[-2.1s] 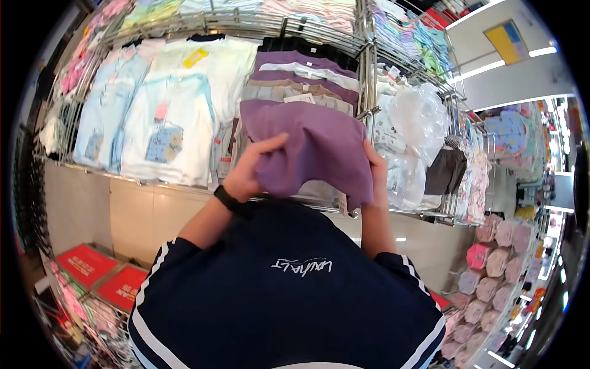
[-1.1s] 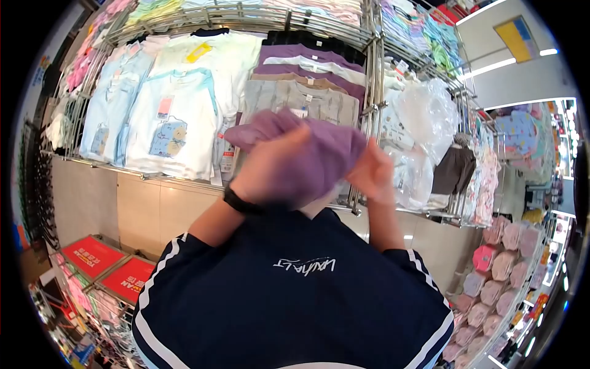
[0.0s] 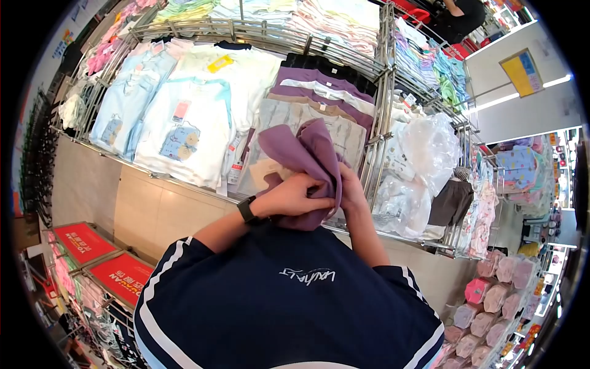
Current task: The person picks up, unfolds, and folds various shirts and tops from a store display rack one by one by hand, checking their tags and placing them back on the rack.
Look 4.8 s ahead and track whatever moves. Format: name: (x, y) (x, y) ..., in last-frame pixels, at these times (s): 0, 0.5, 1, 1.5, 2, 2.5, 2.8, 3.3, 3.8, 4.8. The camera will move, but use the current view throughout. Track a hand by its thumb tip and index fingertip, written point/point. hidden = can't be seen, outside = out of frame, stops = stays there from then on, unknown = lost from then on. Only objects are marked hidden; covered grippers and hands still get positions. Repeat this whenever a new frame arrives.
purple shirt with white lettering: (306, 161) (298, 160) (317, 170) (319, 152) (324, 157) (310, 169) (326, 171) (332, 182) (340, 178) (322, 182)
left hand: (329, 203)/(320, 194) (322, 198)/(318, 193) (301, 172)/(296, 143) (274, 122)/(285, 124) (285, 144)/(293, 142) (311, 194)/(318, 177) (296, 178)/(293, 175) (307, 173)/(311, 161) (297, 148)/(297, 139) (322, 182)/(321, 175)
right hand: (332, 163)/(322, 156) (322, 165)/(312, 164) (342, 160)/(329, 154) (351, 154)/(345, 142) (378, 159)/(372, 143) (328, 170)/(319, 159) (362, 163)/(354, 151) (359, 170)/(354, 166) (395, 169)/(388, 168) (350, 156)/(334, 152)

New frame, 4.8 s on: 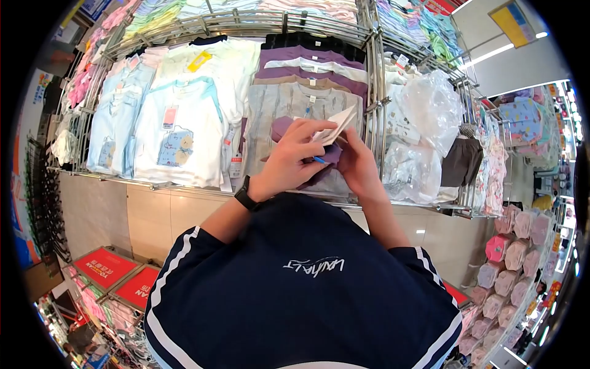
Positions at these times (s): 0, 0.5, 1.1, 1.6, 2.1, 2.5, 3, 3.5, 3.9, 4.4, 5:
purple shirt with white lettering: (321, 162) (310, 154) (312, 154) (306, 154) (324, 153) (323, 153) (324, 163) (345, 154) (362, 154) (344, 145) (329, 137)
left hand: (321, 163)/(318, 155) (323, 154)/(321, 133) (299, 121)/(304, 115) (304, 115)/(305, 118) (311, 130)/(313, 125) (306, 119)/(303, 120) (321, 142)/(323, 141) (313, 151)/(328, 138) (297, 122)/(308, 120) (320, 130)/(322, 119) (272, 95)/(278, 95)
right hand: (347, 129)/(329, 128) (359, 132)/(351, 122) (382, 140)/(383, 123) (322, 157)/(321, 151) (342, 149)/(351, 151) (353, 148)/(360, 149) (357, 154)/(358, 145) (367, 146)/(364, 130) (408, 129)/(394, 151) (371, 112)/(367, 88) (377, 139)/(378, 136)

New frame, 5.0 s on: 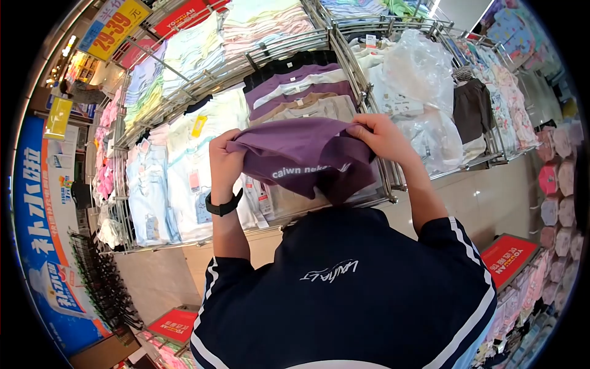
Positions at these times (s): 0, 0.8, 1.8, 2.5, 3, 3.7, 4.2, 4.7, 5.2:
purple shirt with white lettering: (306, 155) (302, 143) (262, 181) (232, 177) (219, 152) stops
light grey streaked shirt with black print: (304, 113) (304, 113) (304, 113) (304, 113) (304, 113) (302, 143) (302, 149) (301, 143) (315, 146)
left hand: (244, 143)/(248, 141) (289, 149)/(281, 123) (266, 149)/(271, 153) (224, 179)/(223, 173) (248, 174)/(227, 168) (275, 179)/(277, 180) (293, 174)/(303, 174) (300, 152)/(309, 147) (312, 155)/(325, 149)
right hand: (350, 136)/(352, 132) (335, 130)/(321, 115) (320, 154)/(305, 156) (319, 166)/(316, 167) (337, 179)/(339, 172) (357, 172)/(365, 155) (343, 196)/(346, 172) (337, 143)/(338, 142) (340, 158)/(329, 158)

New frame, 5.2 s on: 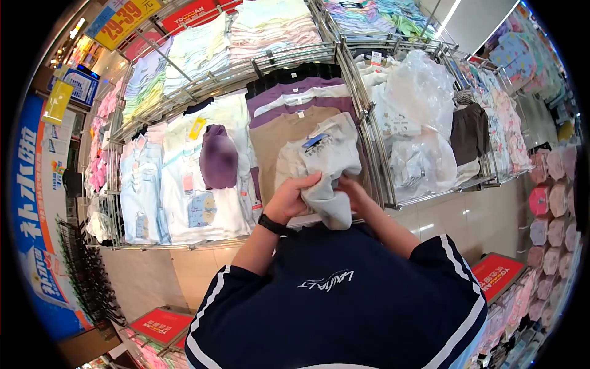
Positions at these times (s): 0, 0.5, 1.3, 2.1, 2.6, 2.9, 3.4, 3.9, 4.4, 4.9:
light grey streaked shirt with black print: (323, 168) (330, 174) (312, 182) (307, 170) (315, 174) (324, 171) (316, 168) (302, 176) (317, 177) (316, 178)
left hand: (315, 172)/(327, 167) (306, 177)/(313, 166) (304, 174)/(307, 160) (275, 166)/(294, 155) (255, 162)/(269, 163) (308, 180)/(315, 169) (286, 174)/(297, 163) (276, 181)/(275, 164) (282, 187)/(297, 173) (274, 182)/(269, 158)
right hand: (338, 175)/(327, 173) (356, 139)/(345, 132) (337, 165)/(324, 160) (324, 183)/(303, 169) (360, 159)/(339, 153) (317, 178)/(314, 161) (329, 159)/(315, 152) (362, 142)/(344, 140) (337, 167)/(321, 161) (370, 181)/(356, 149)

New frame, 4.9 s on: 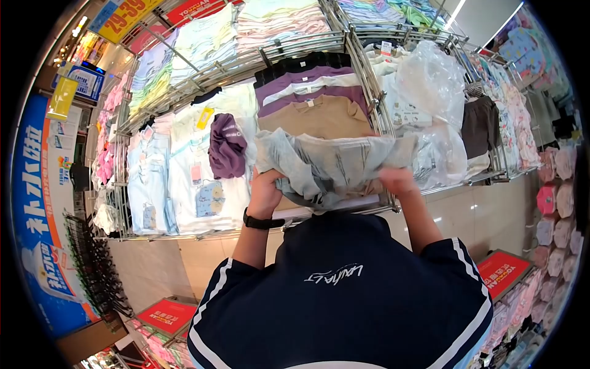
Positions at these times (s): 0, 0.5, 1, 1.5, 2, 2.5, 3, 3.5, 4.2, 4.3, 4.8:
light grey streaked shirt with black print: (327, 166) (312, 170) (323, 170) (342, 182) (331, 186) (328, 181) (319, 178) (319, 171) (321, 173) stops
left hand: (283, 170)/(278, 146) (285, 157)/(287, 145) (283, 160)/(277, 139) (321, 176)/(329, 167) (306, 174)/(323, 156) (305, 166)/(310, 153) (302, 158)/(304, 147) (287, 156)/(289, 144) (291, 157)/(293, 144) stops
right hand: (382, 169)/(368, 137) (336, 168)/(326, 159) (360, 156)/(352, 157) (373, 144)/(366, 149) (340, 164)/(330, 176) (352, 147)/(343, 145) (326, 179)/(321, 168) (345, 172)/(339, 154) (348, 166)/(346, 153) (351, 164)/(350, 153) (355, 170)/(358, 163)

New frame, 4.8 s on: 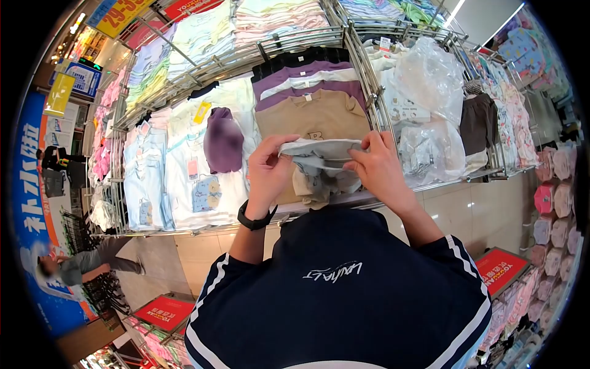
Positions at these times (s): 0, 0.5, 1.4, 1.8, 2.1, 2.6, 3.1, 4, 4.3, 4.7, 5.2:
light grey streaked shirt with black print: (322, 167) (314, 168) (327, 172) (315, 159) (326, 113) (319, 109) (307, 153) (315, 137) (304, 144) (314, 166) (324, 138)
left hand: (291, 153)/(296, 137) (293, 155)/(300, 140) (318, 163)/(328, 151) (276, 125)/(297, 116) (228, 70)/(238, 57) (224, 85)/(233, 60) (231, 157)/(240, 143) (289, 111)/(289, 131) (316, 139)/(318, 140) (313, 148)/(318, 140) (273, 132)/(278, 125)
right hand: (353, 163)/(356, 156) (328, 168)/(335, 156) (337, 171)/(331, 151) (337, 152)/(324, 129) (396, 86)/(386, 79) (378, 108)/(370, 91) (375, 147)/(377, 143) (346, 109)/(349, 114) (323, 145)/(314, 140) (330, 159)/(317, 111) (360, 117)/(356, 107)

